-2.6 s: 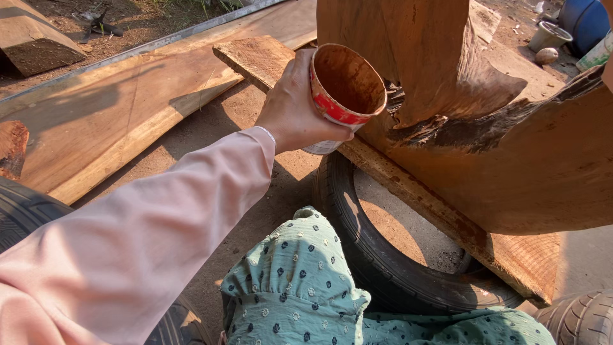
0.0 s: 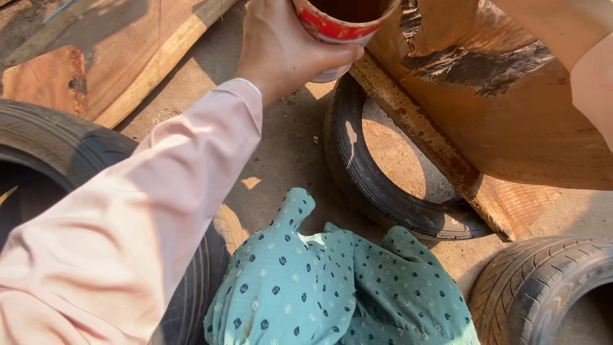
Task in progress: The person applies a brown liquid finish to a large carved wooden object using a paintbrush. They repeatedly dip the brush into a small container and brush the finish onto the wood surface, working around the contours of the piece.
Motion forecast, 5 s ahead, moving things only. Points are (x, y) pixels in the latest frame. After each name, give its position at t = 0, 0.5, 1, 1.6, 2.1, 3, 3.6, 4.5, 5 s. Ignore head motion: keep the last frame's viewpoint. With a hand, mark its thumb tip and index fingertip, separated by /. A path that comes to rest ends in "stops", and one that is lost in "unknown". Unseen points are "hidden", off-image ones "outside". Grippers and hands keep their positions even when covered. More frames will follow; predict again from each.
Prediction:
red and white cup of brown finish: (343, 24) outside outside hidden outside outside outside outside outside
left hand: (355, 49)/outside (396, 60)/outside unknown

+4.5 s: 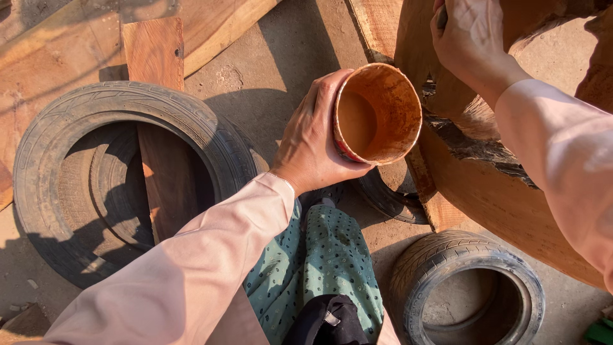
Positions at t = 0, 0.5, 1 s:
red and white cup of brown finish: (377, 114) (379, 108) (388, 89)
left hand: (374, 160)/(351, 68) (375, 155)/(355, 63) (382, 138)/(366, 45)

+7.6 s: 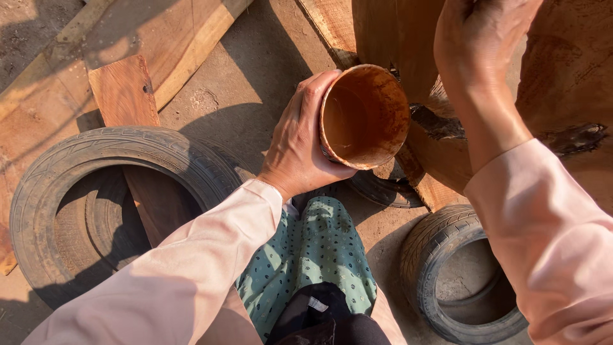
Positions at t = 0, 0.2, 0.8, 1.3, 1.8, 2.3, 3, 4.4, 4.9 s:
red and white cup of brown finish: (364, 117) (372, 109) (399, 122) (412, 124) (401, 122) (390, 128) (370, 128) (334, 115) (336, 116)
paintbrush with dark handle: hidden hidden hidden outside outside outside outside hidden (418, 51)
left hand: (363, 163)/(337, 69) (369, 158)/(346, 67) (393, 171)/(372, 79) (399, 174)/(384, 75) (395, 172)/(372, 79) (384, 176)/(362, 86) (367, 174)/(340, 83) (339, 162)/(301, 71) (338, 161)/(307, 72)

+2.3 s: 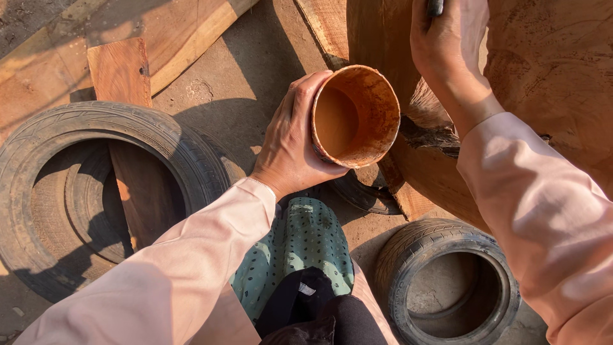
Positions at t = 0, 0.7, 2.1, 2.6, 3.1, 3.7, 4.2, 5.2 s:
red and white cup of brown finish: (355, 117) (338, 116) (308, 102) (309, 104) (322, 113) (360, 146) (424, 174) outside
paintbrush with dark handle: (435, 7) (437, 12) hidden (394, 59) (481, 76) (509, 113) (521, 119) (497, 121)
left hand: (351, 165)/(330, 74) (335, 162)/(311, 70) (311, 149)/(279, 57) (310, 148)/(284, 58) (319, 160)/(299, 65) (335, 190)/(350, 75) (382, 221)/(427, 90) (313, 73)/outside

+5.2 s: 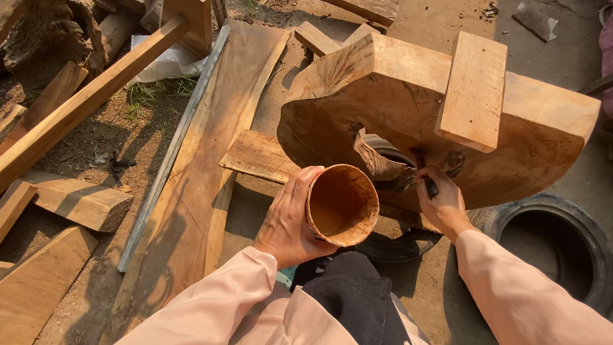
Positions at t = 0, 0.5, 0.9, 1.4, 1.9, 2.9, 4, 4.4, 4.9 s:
red and white cup of brown finish: (342, 205) (327, 197) (334, 190) (361, 185) (448, 220) (480, 204) (435, 210) (438, 214) (446, 218)
paintbrush with dark handle: (424, 172) (403, 165) (389, 164) (421, 205) (471, 229) (549, 204) (489, 202) (492, 206) (500, 205)
left hand: (339, 245)/(322, 169) (320, 232)/(314, 155) (327, 225)/(325, 150) (357, 215)/(359, 153) (445, 255)/(457, 187) (469, 236)/(477, 174) (412, 234)/(446, 177) (414, 236)/(450, 182) (425, 244)/(461, 188)
right hand: (417, 177)/(416, 171) (398, 177)/(400, 169) (388, 169)/(388, 164) (442, 203)/(432, 208) (475, 217)/(474, 225) (573, 211)/(564, 212) (499, 218)/(494, 219) (500, 225)/(492, 224) (517, 223)/(510, 221)

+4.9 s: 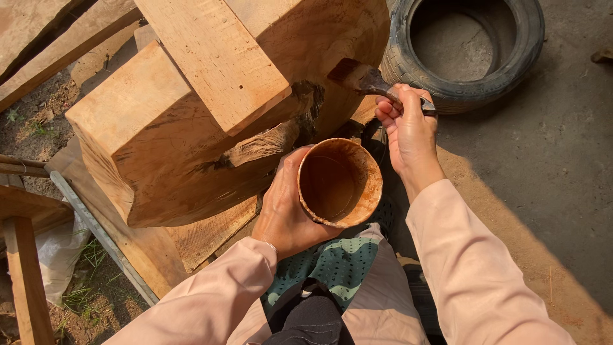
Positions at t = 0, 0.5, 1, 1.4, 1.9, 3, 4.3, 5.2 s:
red and white cup of brown finish: (339, 183) (336, 186) (336, 189) (342, 181) (349, 172) (360, 164) (376, 160) (383, 165)
paintbrush with dark handle: (375, 84) (357, 79) (405, 52) (406, 63) (398, 46) (408, 40) (405, 49) (392, 46)
left hand: (351, 221)/(318, 145) (347, 224)/(315, 153) (347, 226)/(315, 153) (354, 218)/(321, 145) (355, 213)/(328, 137) (372, 203)/(340, 125) (385, 199)/(355, 118) (394, 206)/(364, 125)
right hand: (402, 85)/(396, 87) (370, 75)/(366, 74) (414, 45)/(413, 49) (430, 64)/(423, 64) (431, 70)/(418, 73) (435, 45)/(425, 49) (440, 56)/(420, 56) (407, 46)/(404, 52)

